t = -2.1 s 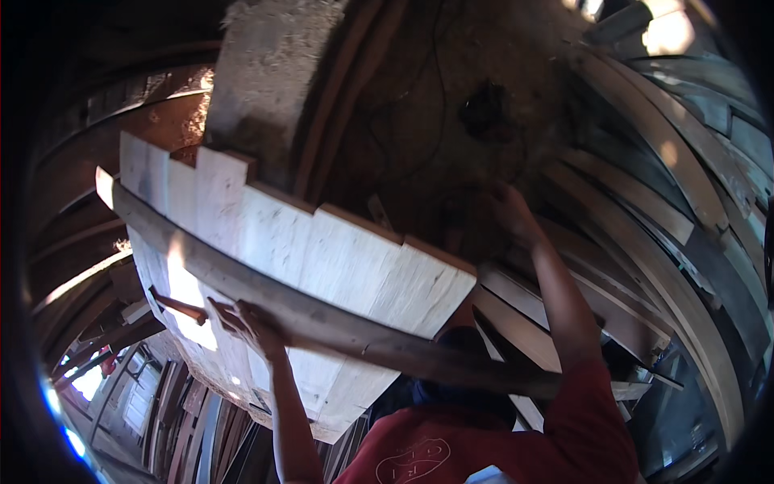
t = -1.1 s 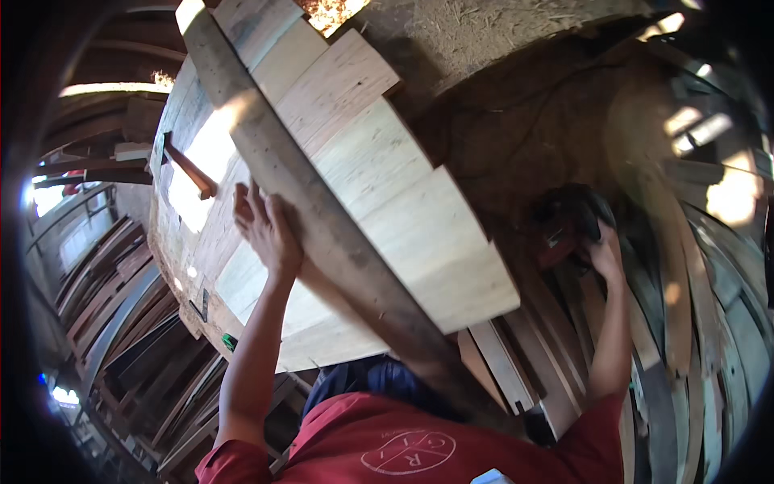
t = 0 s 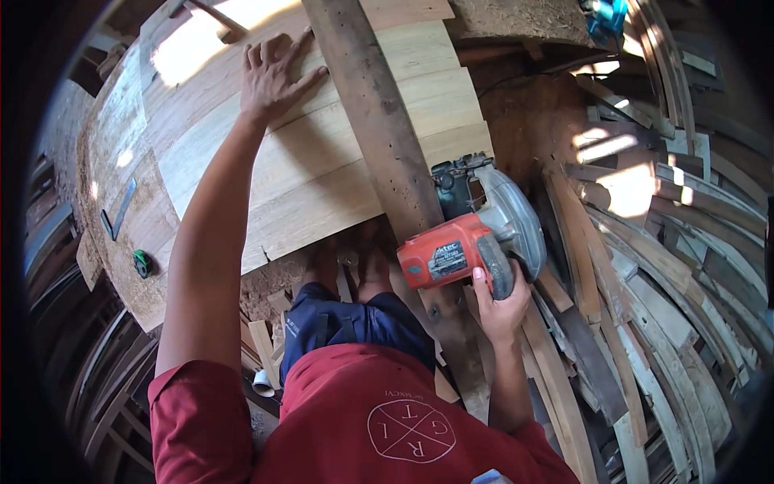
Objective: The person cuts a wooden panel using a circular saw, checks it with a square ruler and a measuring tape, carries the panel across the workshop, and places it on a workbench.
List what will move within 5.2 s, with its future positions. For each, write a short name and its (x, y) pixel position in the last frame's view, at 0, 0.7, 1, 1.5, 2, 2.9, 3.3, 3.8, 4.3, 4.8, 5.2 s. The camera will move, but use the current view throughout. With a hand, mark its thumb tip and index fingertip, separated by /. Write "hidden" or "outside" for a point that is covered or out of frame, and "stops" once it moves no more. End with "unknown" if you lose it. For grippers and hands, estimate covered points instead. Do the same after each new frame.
red circular saw: (474, 236) (472, 228) (470, 225) (467, 217) (463, 200) (456, 171) (451, 155) (447, 141) (444, 131) (438, 115) (433, 102)
right hand: (478, 268)/(493, 265) (473, 266)/(484, 262) (472, 265)/(484, 260) (470, 256)/(483, 256) (467, 242)/(479, 241) (463, 214)/(475, 211) (460, 196)/(471, 196) (456, 182)/(468, 183) (454, 173)/(465, 173) unknown

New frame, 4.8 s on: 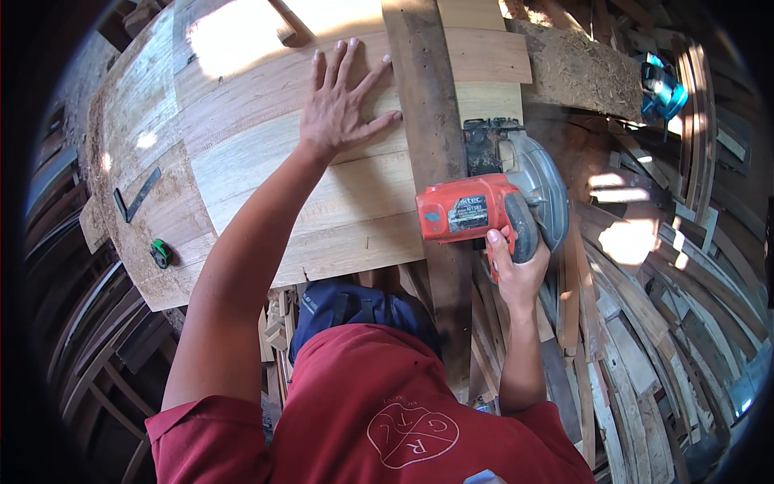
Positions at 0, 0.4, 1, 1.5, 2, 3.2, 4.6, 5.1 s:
red circular saw: (496, 194) (495, 182) (495, 158) (492, 135) (488, 104) (477, 35) outside outside

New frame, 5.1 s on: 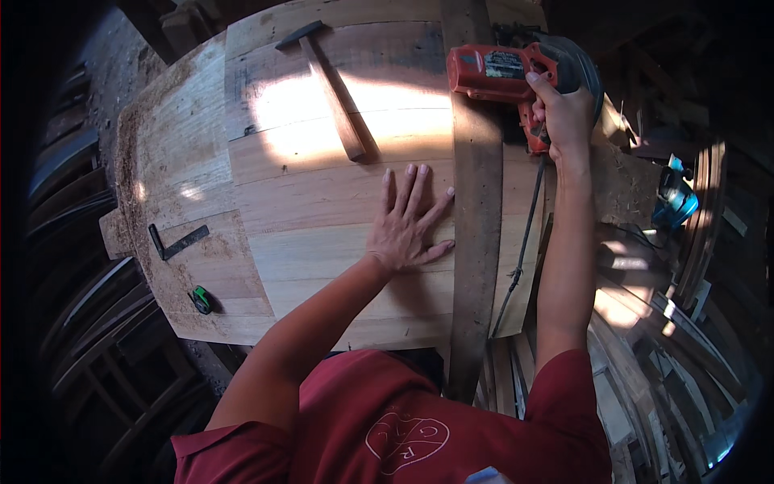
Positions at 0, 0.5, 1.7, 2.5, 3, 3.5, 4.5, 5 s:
red circular saw: (527, 74) (523, 52) (512, 15) outside (531, 6) (617, 319) hidden hidden
right hand: (530, 74)/(534, 84) (527, 49)/(532, 62) (519, 7)/(530, 23) outside/(526, 4) (553, 6)/(565, 1) (617, 337)/(629, 330) (519, 242)/(525, 245) (489, 254)/(494, 258)

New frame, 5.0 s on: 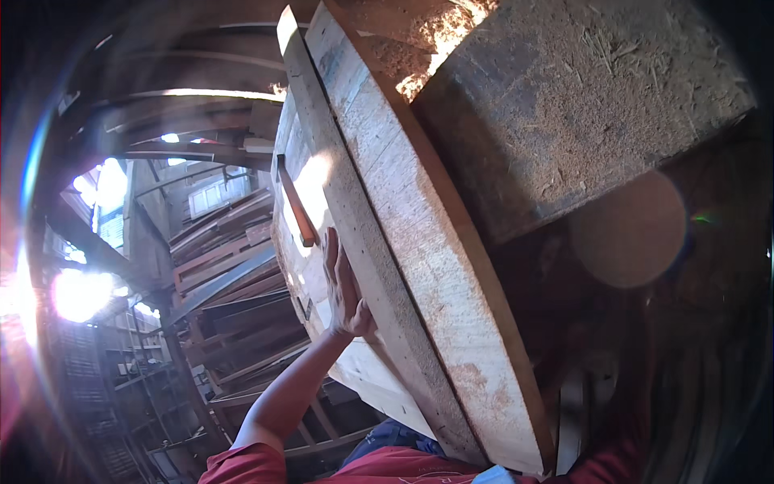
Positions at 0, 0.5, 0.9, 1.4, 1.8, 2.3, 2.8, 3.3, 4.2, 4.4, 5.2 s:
long dark wooden guide plank: (371, 260) (371, 260) (426, 288) (407, 380) (319, 448) (252, 443) hidden hidden hidden hidden hidden
left hand: (372, 297)/(346, 237) (390, 286)/(358, 233) (442, 370)/(414, 327) unknown
right hand: (677, 295)/(687, 299) (576, 422)/(582, 408) (497, 454)/(527, 459) outside outside outside unknown

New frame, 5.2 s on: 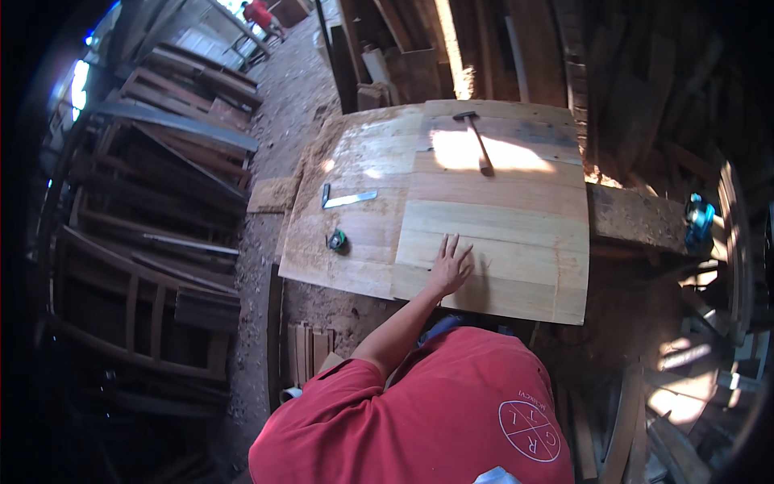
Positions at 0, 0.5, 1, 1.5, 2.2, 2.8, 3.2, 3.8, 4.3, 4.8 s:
metal try square: (342, 201) (342, 201) (360, 198) (393, 219) (481, 277) (585, 302) (585, 299) (586, 302) (588, 305) (599, 209)
left hand: (470, 268)/(470, 246) (375, 227)/(359, 206) (366, 204)/(364, 192) (358, 183)/(357, 181) (472, 258)/(479, 257) (436, 296)/(438, 292) (413, 300)/(411, 297) (420, 296)/(417, 292) (465, 292)/(467, 288) (553, 233)/(562, 220)
right hand: (573, 419)/(576, 424) (575, 340)/(584, 334) (510, 391)/(517, 387) (520, 361)/(529, 354) (493, 311)/(494, 303) (569, 322)/(567, 322) (566, 321)/(564, 320) (563, 323)/(562, 320) (567, 326)/(565, 326) (576, 243)/(576, 239)

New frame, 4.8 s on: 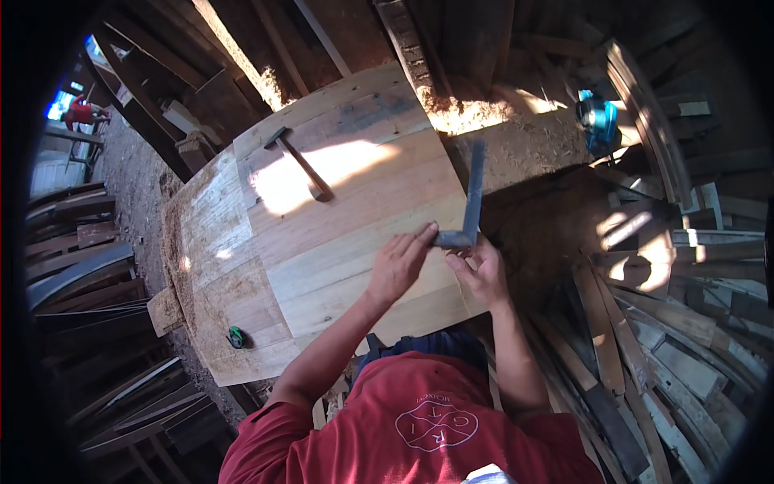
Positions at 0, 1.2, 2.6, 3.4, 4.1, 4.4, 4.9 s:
metal try square: (472, 208) (420, 84) (425, 85) (422, 82) (416, 84) stops
left hand: (427, 247)/(430, 229) (382, 67)/(384, 72) (388, 69)/(392, 73) (390, 65)/(398, 61) (384, 65)/(389, 64) stops
right hand: (458, 251)/(457, 240) (507, 163)/(527, 157) stops

